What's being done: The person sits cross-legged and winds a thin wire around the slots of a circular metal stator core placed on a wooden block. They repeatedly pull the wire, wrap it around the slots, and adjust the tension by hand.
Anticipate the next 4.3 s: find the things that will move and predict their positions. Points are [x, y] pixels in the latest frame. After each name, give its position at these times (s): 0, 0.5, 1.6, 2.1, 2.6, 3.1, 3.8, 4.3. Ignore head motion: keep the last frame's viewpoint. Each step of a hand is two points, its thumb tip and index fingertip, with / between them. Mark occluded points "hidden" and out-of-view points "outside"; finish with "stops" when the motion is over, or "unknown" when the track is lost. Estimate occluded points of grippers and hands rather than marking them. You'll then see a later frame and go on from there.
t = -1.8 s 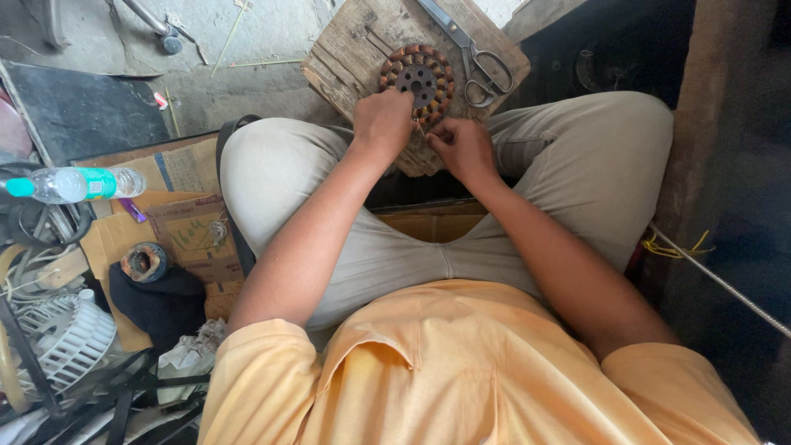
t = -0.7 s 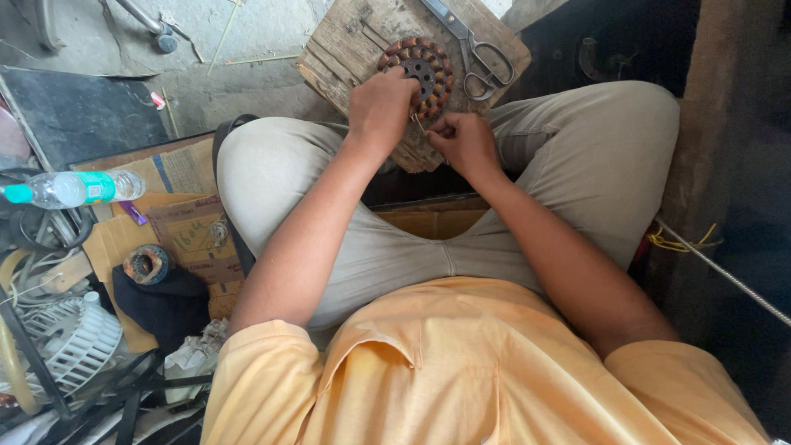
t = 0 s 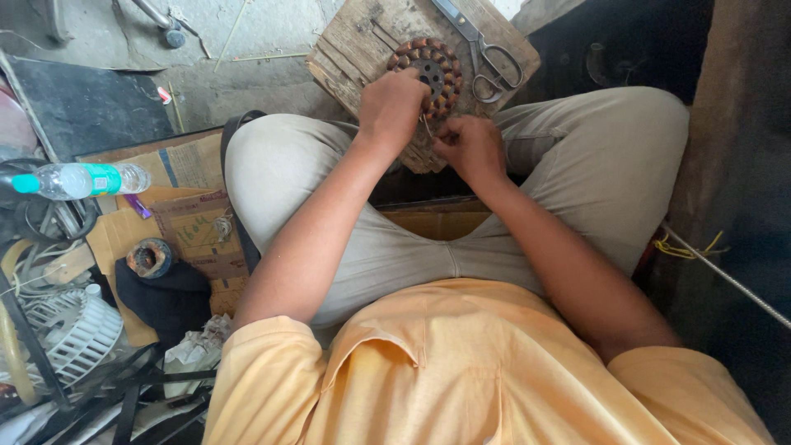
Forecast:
left hand: [416, 100]/[423, 104] [417, 101]/[423, 104] [418, 101]/[423, 104] [419, 101]/[424, 104] [441, 97]/[436, 92] [427, 102]/[423, 93] [416, 98]/[419, 99] [419, 100]/[419, 100]
right hand: [437, 142]/[441, 135] [438, 139]/[443, 135] [432, 133]/[444, 133] [433, 144]/[448, 138] [441, 119]/[448, 115] [440, 116]/[442, 107] [448, 129]/[452, 124] [446, 126]/[449, 121]

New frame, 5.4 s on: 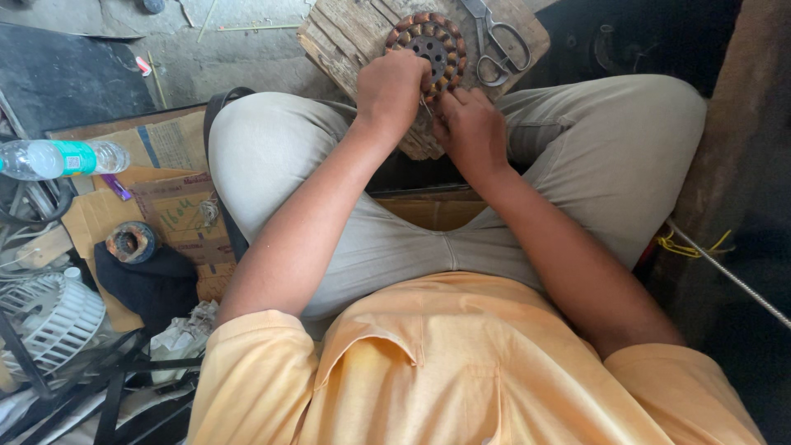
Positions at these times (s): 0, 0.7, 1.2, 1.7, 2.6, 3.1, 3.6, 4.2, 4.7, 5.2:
thin white winding wire: [428, 109] [428, 108] [428, 108] [430, 105] [432, 115] [422, 93] [405, 97] [436, 114] [434, 105] [415, 81]
left hand: [414, 79]/[422, 83] [418, 80]/[423, 85] [417, 79]/[424, 79] [425, 87]/[431, 80] [423, 77]/[429, 76] [335, 16]/[343, 20] [278, 2]/outside [404, 81]/[411, 71] outside [360, 30]/[369, 8]
right hand: [438, 120]/[444, 111] [436, 118]/[440, 112] [436, 116]/[439, 112] [432, 107]/[441, 110] [433, 120]/[445, 108] [433, 119]/[444, 114] [444, 111]/[445, 109] [448, 102]/[443, 107] [456, 103]/[456, 105] [426, 122]/[430, 113]

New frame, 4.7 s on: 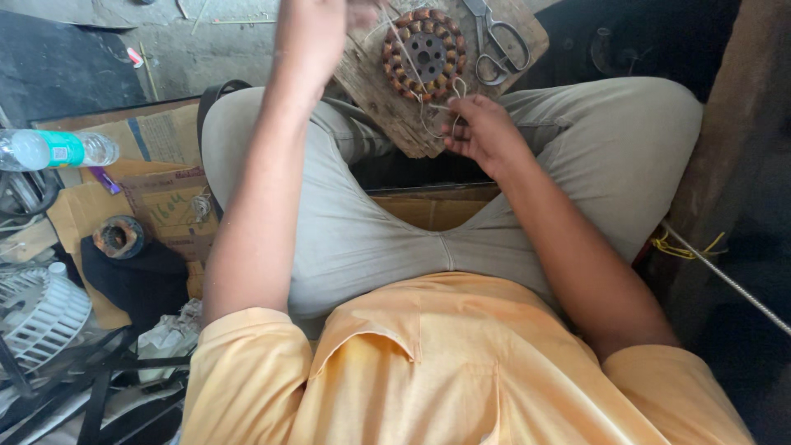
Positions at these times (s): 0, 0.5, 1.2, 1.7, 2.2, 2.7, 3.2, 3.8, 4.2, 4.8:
thin white winding wire: [430, 104] [412, 80] [423, 96] [412, 75] [394, 70] [418, 70] [426, 76] [427, 75] [429, 67] [439, 104]
left hand: outside [358, 28]/[367, 5] [400, 69]/[413, 54] [379, 23]/[374, 18] [343, 26]/[341, 21] [405, 42]/[397, 34] [424, 57]/[417, 50] [428, 52]/[419, 42] [428, 40]/[423, 30] [439, 45]/[428, 7]
right hand: [452, 103]/[452, 106] [422, 121]/[426, 113] [432, 113]/[433, 102] [429, 118]/[429, 109] [434, 110]/[430, 100] [425, 107]/[430, 97] [424, 103]/[430, 95] [424, 99]/[433, 95] [425, 99]/[436, 93] [478, 74]/[468, 75]

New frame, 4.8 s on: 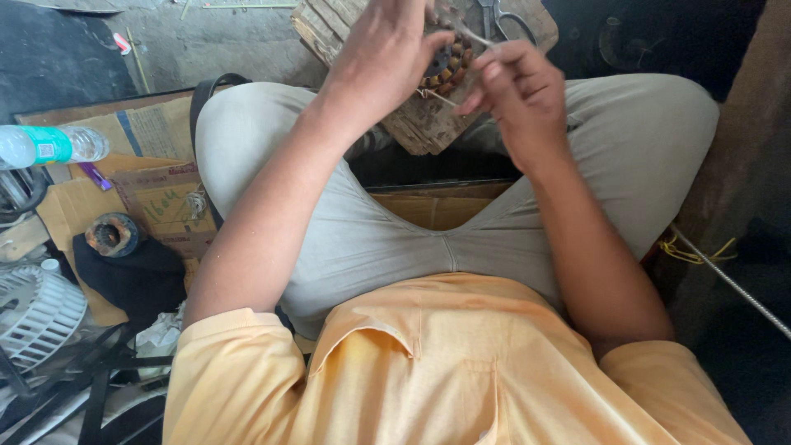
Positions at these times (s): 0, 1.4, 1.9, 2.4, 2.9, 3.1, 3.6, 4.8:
thin white winding wire: [445, 99] [422, 124] [487, 143] [475, 140] [433, 132] stops
left hand: [446, 35]/outside outside [446, 183]/[448, 181] [416, 207]/[414, 195] [473, 56]/[472, 58] [468, 58]/[470, 48] [469, 59]/[469, 50] [462, 34]/[459, 28]
right hand: [487, 68]/[476, 68] [463, 211]/[436, 189] outside/[571, 10] outside/[666, 33] [455, 121]/[462, 149] [443, 139]/[454, 162] [461, 100]/[471, 65] [469, 62]/[467, 51]

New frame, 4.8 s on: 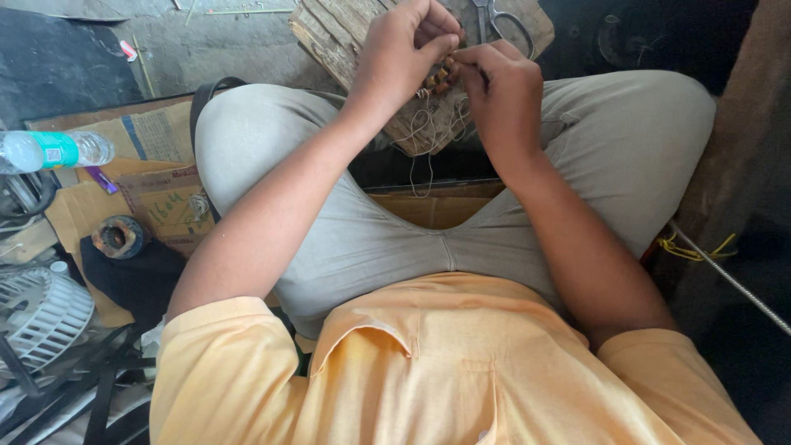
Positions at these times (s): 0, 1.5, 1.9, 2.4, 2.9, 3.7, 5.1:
left hand: [453, 36]/[450, 30] [421, 78]/[423, 84] [422, 81]/[424, 89] [415, 75]/[419, 76] [416, 78]/[422, 76] [413, 69]/[418, 74] [415, 72]/[422, 71]
right hand: [460, 63]/[457, 52] [453, 100]/[461, 89] [453, 100]/[459, 89] [452, 103]/[458, 92] [444, 101]/[454, 92] [435, 111]/[446, 104] [436, 111]/[446, 108]

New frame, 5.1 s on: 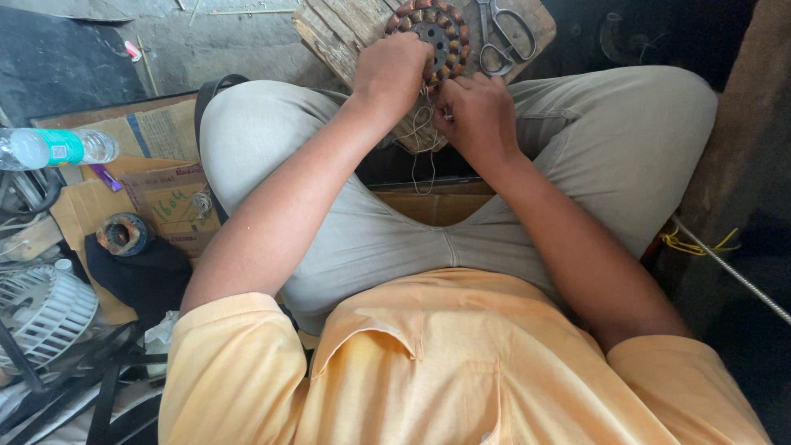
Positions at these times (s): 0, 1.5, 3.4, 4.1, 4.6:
thin white winding wire: [423, 124] [422, 126] [425, 125] [431, 109] [428, 116]
right hand: [438, 110]/[448, 107] [438, 115]/[443, 110] [444, 88]/[441, 95] [441, 93]/[439, 94] [446, 79]/[440, 86]

